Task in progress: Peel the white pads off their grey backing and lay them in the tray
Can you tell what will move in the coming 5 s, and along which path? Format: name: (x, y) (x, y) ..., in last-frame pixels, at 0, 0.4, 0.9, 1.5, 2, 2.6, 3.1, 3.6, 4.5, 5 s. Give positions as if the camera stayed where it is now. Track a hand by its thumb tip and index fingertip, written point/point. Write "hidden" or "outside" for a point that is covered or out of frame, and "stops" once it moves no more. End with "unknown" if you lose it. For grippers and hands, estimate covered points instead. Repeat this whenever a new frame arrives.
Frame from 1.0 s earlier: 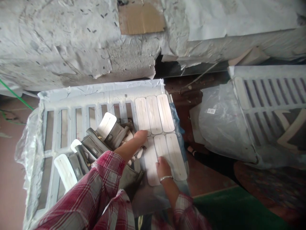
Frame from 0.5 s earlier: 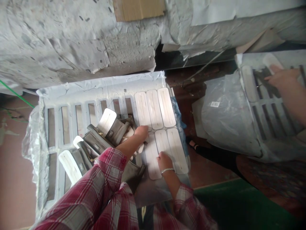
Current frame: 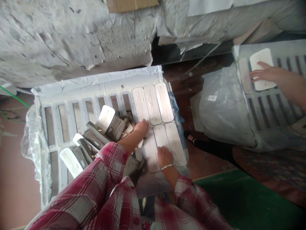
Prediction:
left hand: (146, 128)/(147, 126) (146, 129)/(146, 128) (147, 130)/(146, 128) (147, 130)/(146, 128) (147, 129)/(148, 129) (156, 141)/(163, 137) (157, 141)/(162, 136) (161, 142)/(163, 134) (163, 139)/(165, 133) (157, 146)/(158, 138)
right hand: (159, 154)/(158, 152) (157, 174)/(160, 169) (160, 171)/(163, 170) (159, 167)/(160, 169) (161, 165)/(162, 167) (173, 163)/(173, 164) (172, 163)/(169, 157) (172, 144)/(170, 137) (174, 138)/(174, 131) (177, 138)/(177, 132)

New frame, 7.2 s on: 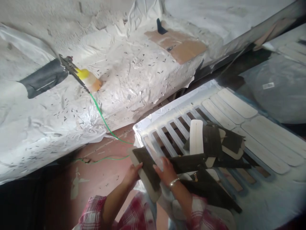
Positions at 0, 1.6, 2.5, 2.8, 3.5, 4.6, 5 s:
white pad with grey backing: (146, 172) (152, 151) (152, 151) (155, 150) (146, 143) (149, 157) (150, 155)
left hand: (143, 163)/(145, 164) (147, 148)/(145, 150) (147, 138)/(144, 132) (149, 147)/(148, 147) (142, 146)/(143, 146) (149, 159)/(148, 158) (147, 153)/(145, 158)
right hand: (155, 166)/(160, 157) (159, 160)/(158, 161) (159, 157)/(162, 161) (163, 147)/(165, 149) (159, 155)/(159, 150) (159, 167)/(158, 165) (159, 163)/(159, 163)

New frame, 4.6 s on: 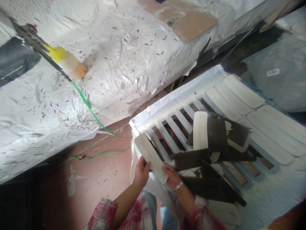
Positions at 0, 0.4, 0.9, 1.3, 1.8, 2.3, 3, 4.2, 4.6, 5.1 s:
white pad with grey backing: (152, 158) (151, 154) (150, 151) (150, 151) (152, 151) (151, 151) (155, 153) stops
white pad with grey backing: (190, 159) (190, 159) (190, 159) (190, 159) (190, 159) (190, 159) (217, 158) (164, 155) (162, 141) (161, 141)
left hand: (151, 160)/(150, 158) (148, 151)/(146, 156) (149, 150)/(147, 157) (147, 153)/(144, 158) (151, 154)/(148, 138) (151, 155)/(149, 138) (169, 157)/(160, 139) (158, 146)/(157, 142) (158, 134)/(156, 134) (158, 134)/(159, 136)
right hand: (163, 167)/(161, 164) (162, 162)/(162, 160) (162, 159)/(162, 158) (161, 161)/(160, 159) (163, 158)/(163, 156) (166, 162)/(165, 162) (226, 162)/(219, 154) (168, 157)/(166, 151) (170, 143)/(168, 143) (171, 149)/(174, 149)

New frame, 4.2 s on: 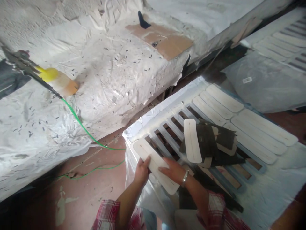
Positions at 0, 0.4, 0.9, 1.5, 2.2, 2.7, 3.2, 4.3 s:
white pad with grey backing: (156, 166) (154, 151) (154, 151) (155, 151) stops
white pad with grey backing: (196, 218) (196, 218) (196, 218) (196, 218) (196, 218) outside outside outside
left hand: (150, 157)/(149, 153) (150, 144)/(148, 144) (150, 144)/(152, 146) (144, 137)/(141, 138) (146, 141)/(146, 133) (162, 162)/(160, 147) (192, 192)/(191, 185) (151, 181)/(152, 180)
right hand: (160, 168)/(158, 161) (162, 152)/(161, 153) (164, 158)/(167, 158) (164, 157)/(167, 161) unknown

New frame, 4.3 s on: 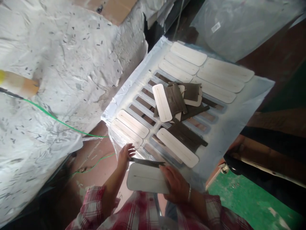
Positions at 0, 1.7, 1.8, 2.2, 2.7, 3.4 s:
white pad with grey backing: (149, 178) (160, 162) (162, 163) (164, 166) stops
white pad with grey backing: (178, 146) (178, 146) (178, 146) (177, 145) (176, 165) (180, 155)
left hand: (127, 143)/(132, 144) (144, 151)/(144, 148) (148, 153)/(151, 151) (153, 158)/(153, 150) (152, 147)/(158, 145) (160, 139)/(159, 135)
right hand: (165, 190)/(162, 167) (178, 171)/(179, 167) (179, 171)/(180, 167) (188, 163)/(189, 148) (188, 189)/(184, 164) (187, 175)/(185, 157)

